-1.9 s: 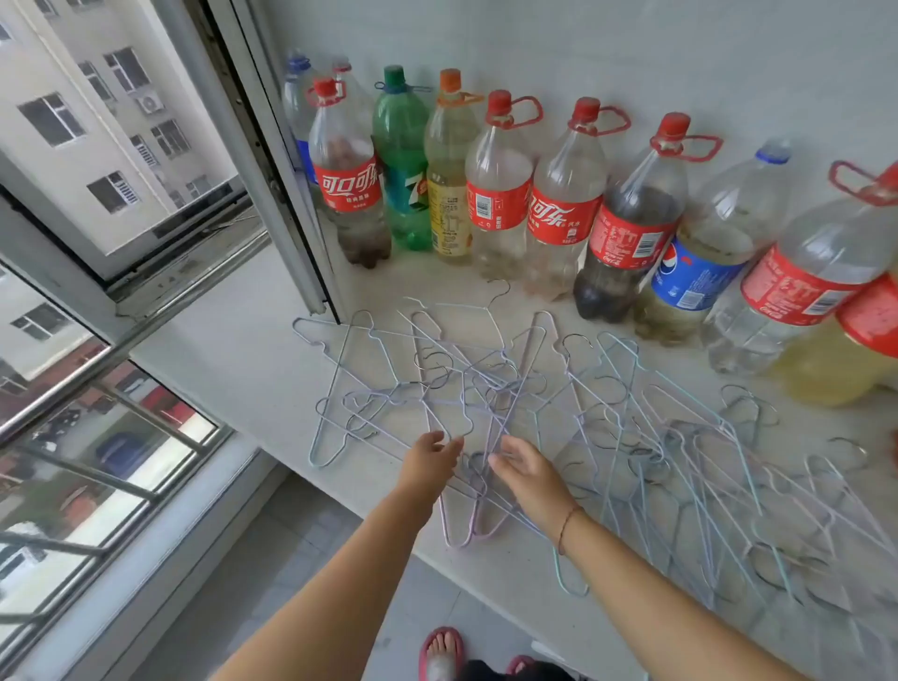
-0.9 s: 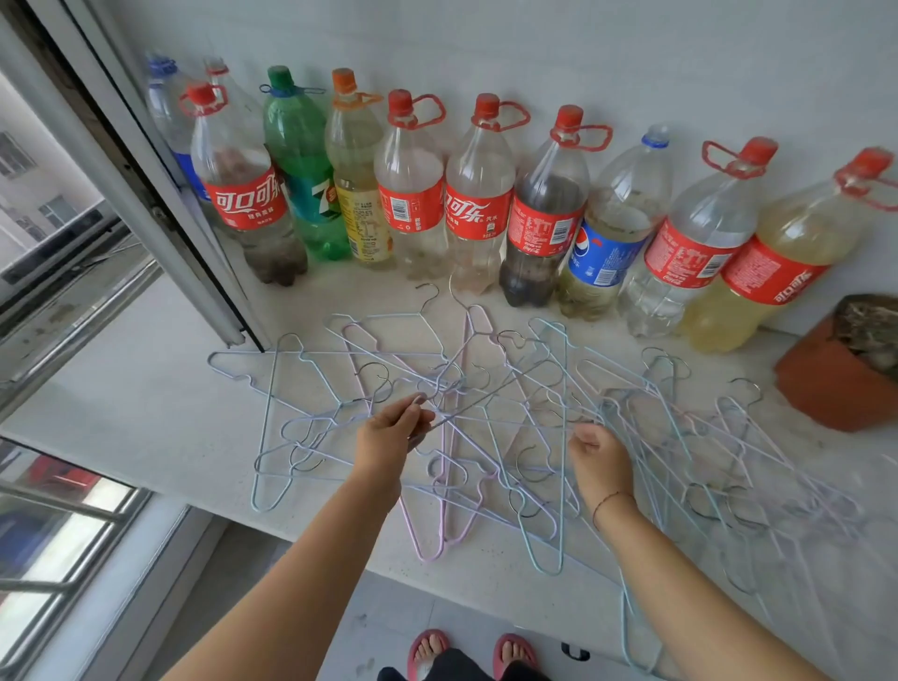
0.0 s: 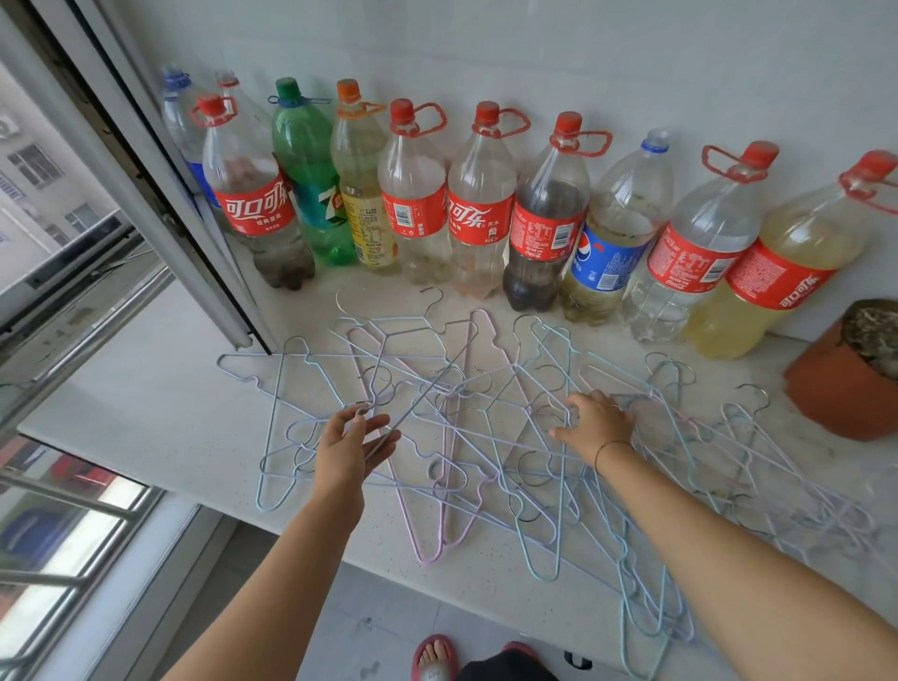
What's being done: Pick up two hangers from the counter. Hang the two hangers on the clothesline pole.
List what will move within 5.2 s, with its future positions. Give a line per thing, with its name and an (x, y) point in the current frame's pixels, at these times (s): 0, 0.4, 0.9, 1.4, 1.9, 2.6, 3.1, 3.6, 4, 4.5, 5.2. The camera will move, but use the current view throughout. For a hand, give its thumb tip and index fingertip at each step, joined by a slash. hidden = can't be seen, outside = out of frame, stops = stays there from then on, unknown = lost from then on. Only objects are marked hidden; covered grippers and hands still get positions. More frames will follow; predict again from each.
white wire hanger: (400, 374) (406, 361) (437, 353) (422, 346) (426, 343) (370, 360) (174, 465) outside hidden hidden hidden
gray wire hanger: (522, 410) (510, 399) (478, 352) (467, 330) (480, 304) (456, 349) (367, 418) outside hidden hidden hidden
left hand: (359, 419)/(370, 410) (362, 411)/(374, 403) (405, 380)/(417, 354) (436, 370)/(433, 363) (444, 371)/(441, 376) (355, 379)/(375, 400) (94, 554)/(137, 524) unknown
right hand: (551, 425)/(564, 406) (557, 404)/(547, 411) (455, 369)/(464, 374) (433, 350)/(440, 355) (433, 342)/(440, 348) (541, 305)/(531, 318) (447, 364)/(444, 382) outside unknown

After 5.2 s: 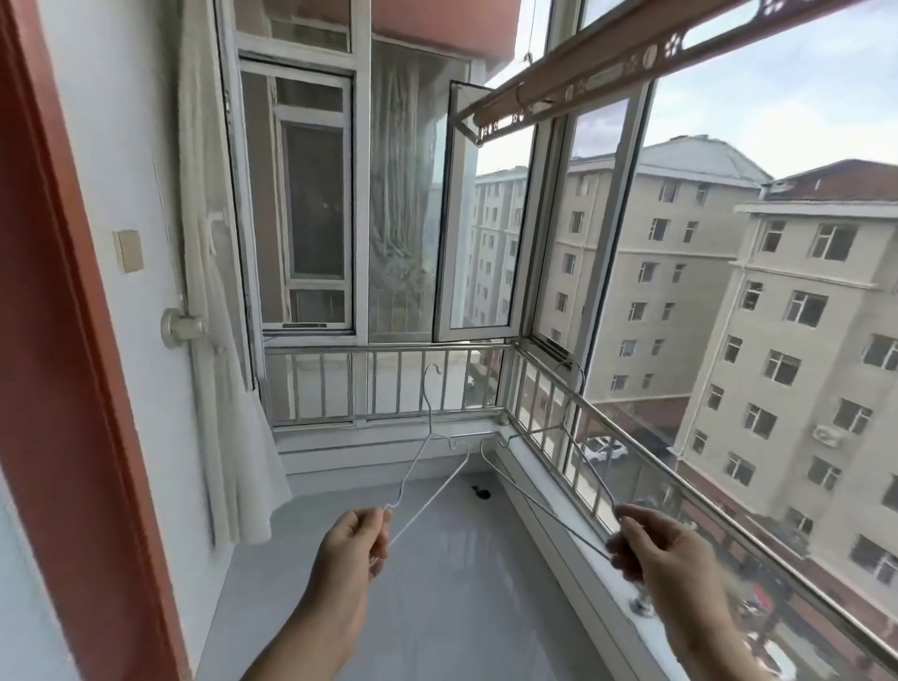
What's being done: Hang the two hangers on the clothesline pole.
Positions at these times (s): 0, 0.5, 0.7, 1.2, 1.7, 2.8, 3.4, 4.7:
white wire hanger: (427, 470) (386, 306) (385, 271) (412, 229) (425, 198) (459, 178) (454, 181) (464, 189)
gray wire hanger: (554, 477) (485, 314) (473, 279) (464, 234) (462, 194) (479, 170) (470, 185) (474, 189)
left hand: (377, 510)/(385, 525) (353, 324)/(363, 332) (355, 285)/(363, 293) (388, 232)/(396, 240) (406, 197)/(412, 201) (437, 176)/(443, 180) (438, 183)/(441, 186) (472, 285)/(483, 283)
right hand: (625, 523)/(610, 513) (513, 338)/(507, 326) (497, 295)/(490, 286) (485, 234)/(478, 228) (471, 191)/(468, 188) (477, 168)/(480, 164) (473, 181)/(474, 173) (470, 286)/(501, 271)

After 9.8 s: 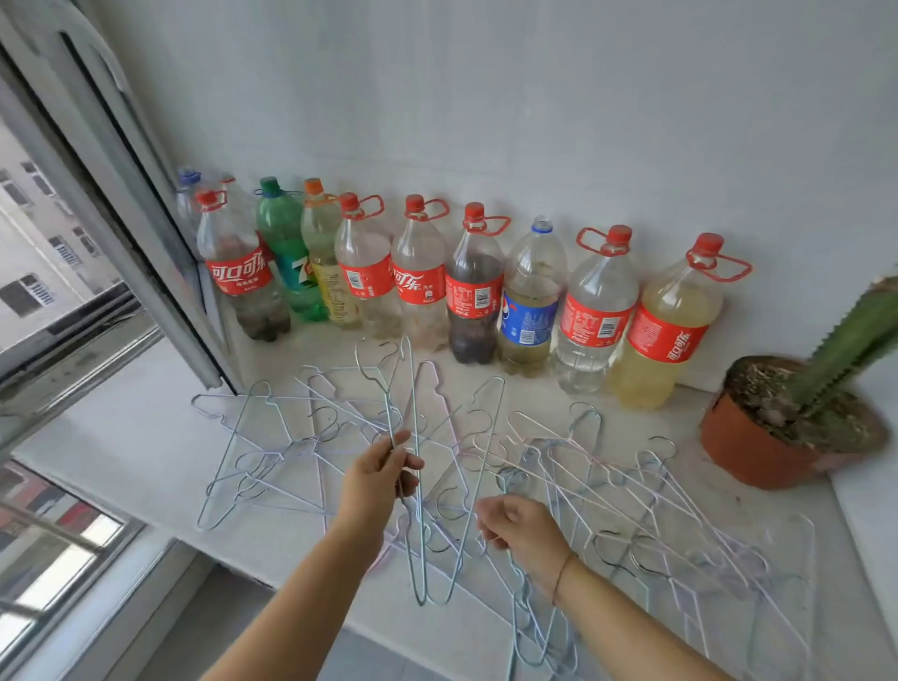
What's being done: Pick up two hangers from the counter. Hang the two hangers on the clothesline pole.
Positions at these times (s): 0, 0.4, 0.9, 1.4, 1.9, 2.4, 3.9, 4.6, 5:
light blue wire hanger: (404, 463) (297, 508) (286, 511) (314, 489) (265, 540) outside hidden hidden hidden
pale teal wire hanger: (466, 491) (445, 479) (450, 477) (476, 479) (434, 496) outside hidden hidden hidden
left hand: (402, 453)/(413, 433) (277, 501)/(290, 477) (258, 503)/(272, 478) (290, 484)/(301, 462) (228, 552)/(243, 522) outside unknown
right hand: (479, 511)/(476, 518) (415, 486)/(418, 496) (435, 496)/(438, 504) (476, 504)/(475, 514) (432, 484)/(436, 500) outside unknown

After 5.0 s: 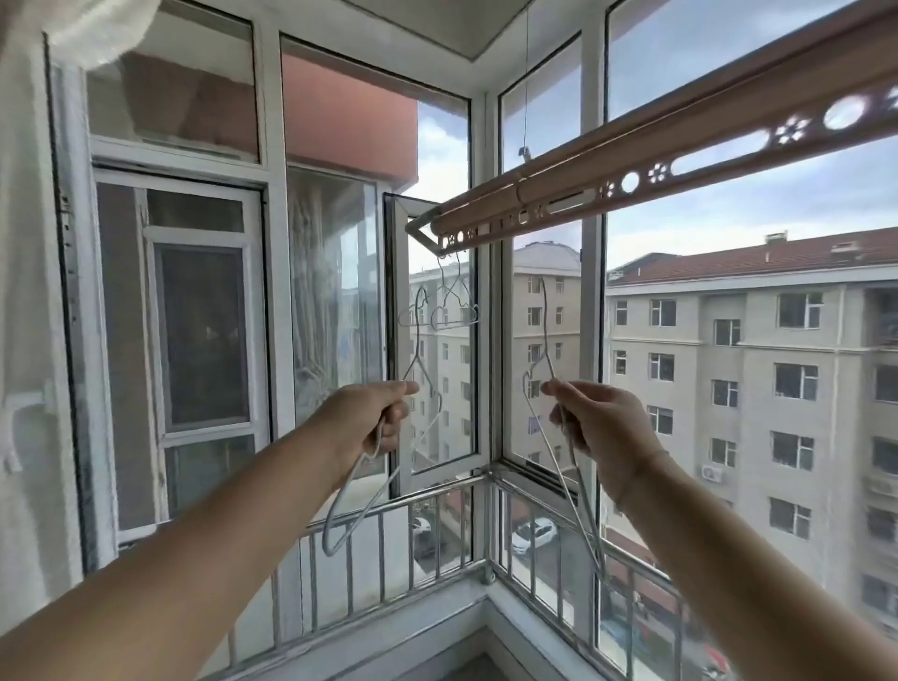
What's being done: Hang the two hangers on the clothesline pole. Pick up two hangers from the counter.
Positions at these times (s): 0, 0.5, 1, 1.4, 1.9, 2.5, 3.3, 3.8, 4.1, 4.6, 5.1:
light blue wire hanger: (393, 435) (450, 338) (489, 300) (495, 304) (487, 311) (502, 307) (502, 307) hidden hidden hidden hidden
pale teal wire hanger: (561, 442) (552, 349) (550, 312) (556, 314) (533, 321) (538, 305) (538, 305) hidden hidden hidden hidden
left hand: (403, 388)/(421, 391) (457, 306)/(468, 310) (478, 274)/(488, 276) (484, 278)/(489, 280) (468, 283)/(482, 291) (444, 297)/(453, 305) (533, 479)/(550, 489) outside outside unknown
right hand: (550, 383)/(538, 390) (532, 310)/(524, 314) (526, 275)/(519, 282) (525, 281)/(524, 293) (507, 283)/(504, 293) (509, 289)/(503, 302) (647, 481)/(649, 478) outside unknown

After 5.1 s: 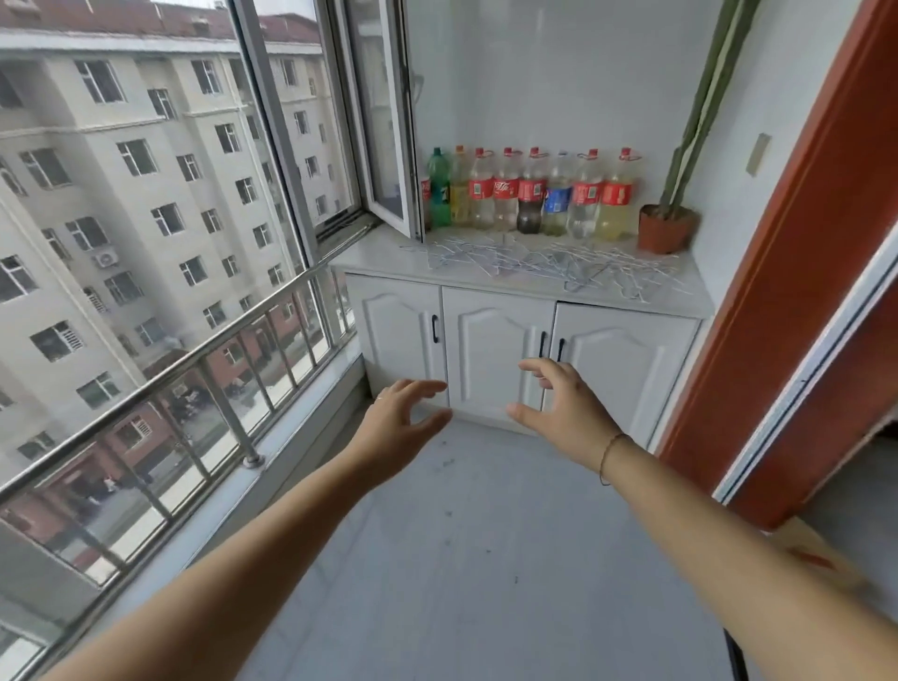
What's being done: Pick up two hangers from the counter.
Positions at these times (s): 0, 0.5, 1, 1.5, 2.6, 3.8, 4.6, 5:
pale pink wire hanger: hidden hidden hidden (571, 255) (571, 255) (577, 255) (550, 213) (518, 199)
pale pink wire hanger: hidden hidden hidden (604, 261) (604, 261) (607, 247) (596, 217) (571, 207)
left hand: (453, 409)/(447, 386) (481, 291)/(480, 280) (519, 252)/(517, 247) (542, 233)/(540, 230) (556, 238)/(552, 240) (563, 247)/(563, 251) (545, 210)/(548, 209) (513, 204)/(518, 204)
right hand: (506, 405)/(516, 365) (536, 298)/(545, 279) (573, 253)/(578, 243) (593, 238)/(597, 233) (622, 253)/(626, 256) (628, 245)/(626, 244) (614, 217)/(611, 214) (577, 205)/(575, 203)

